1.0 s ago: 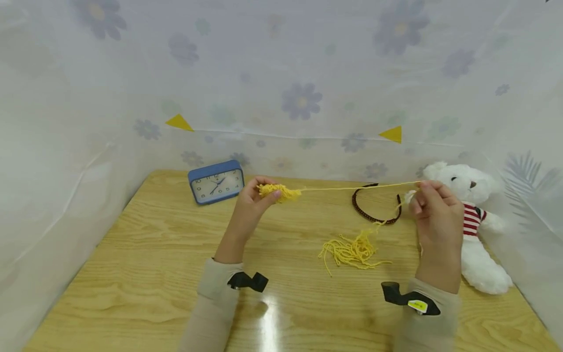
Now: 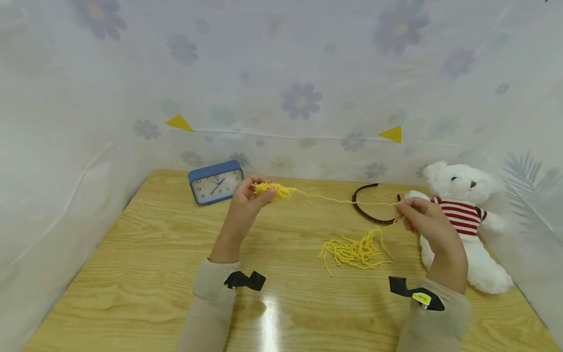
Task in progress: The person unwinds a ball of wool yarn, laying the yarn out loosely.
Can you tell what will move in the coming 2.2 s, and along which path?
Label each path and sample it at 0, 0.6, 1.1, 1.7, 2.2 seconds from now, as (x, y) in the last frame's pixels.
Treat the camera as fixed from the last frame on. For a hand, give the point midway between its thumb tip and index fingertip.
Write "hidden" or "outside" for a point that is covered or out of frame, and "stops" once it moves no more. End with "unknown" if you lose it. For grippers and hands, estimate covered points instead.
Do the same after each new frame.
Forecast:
yellow wool yarn bundle: (274, 191) (307, 211) (302, 207) (278, 193) (259, 183)
left hand: (275, 188) (311, 209) (304, 203) (280, 189) (258, 179)
right hand: (399, 207) (345, 209) (344, 217) (406, 207) (460, 201)

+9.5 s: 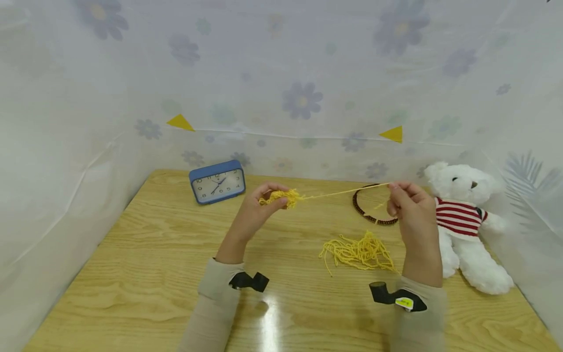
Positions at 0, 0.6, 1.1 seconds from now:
right hand: (392, 185) (473, 194) (433, 187)

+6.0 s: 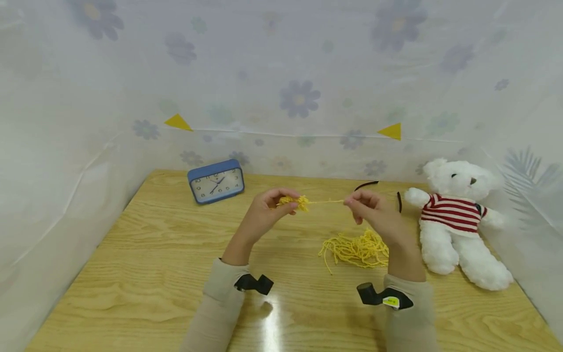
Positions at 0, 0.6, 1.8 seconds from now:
yellow wool yarn bundle: (295, 202) (283, 196) (278, 194)
left hand: (301, 202) (288, 194) (282, 192)
right hand: (349, 202) (460, 182) (430, 187)

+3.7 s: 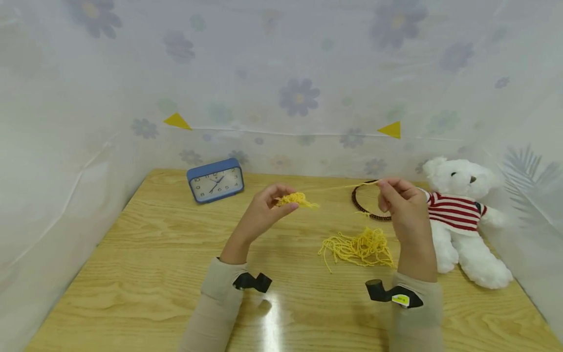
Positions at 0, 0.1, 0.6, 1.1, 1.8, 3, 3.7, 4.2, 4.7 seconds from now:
yellow wool yarn bundle: (295, 199) (290, 195) (280, 192) (275, 191) (301, 210) (289, 199) (276, 187) (284, 193) (300, 205)
left hand: (298, 199) (296, 196) (287, 191) (283, 188) (310, 205) (296, 197) (286, 192) (293, 201) (308, 208)
right hand: (382, 184) (397, 180) (433, 182) (402, 201) (349, 206) (419, 178) (447, 182) (419, 192) (366, 211)

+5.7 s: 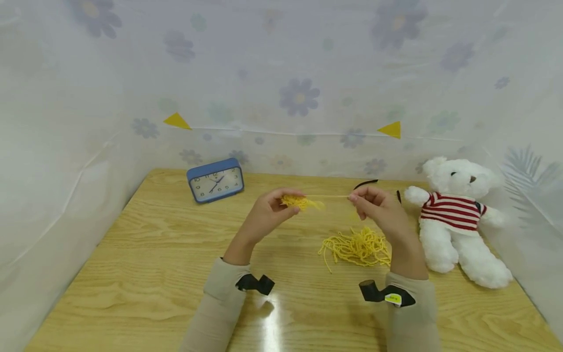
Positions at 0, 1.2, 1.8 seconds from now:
yellow wool yarn bundle: (299, 202) (269, 187) (270, 187)
left hand: (304, 202) (273, 185) (273, 187)
right hand: (353, 201) (465, 182) (415, 189)

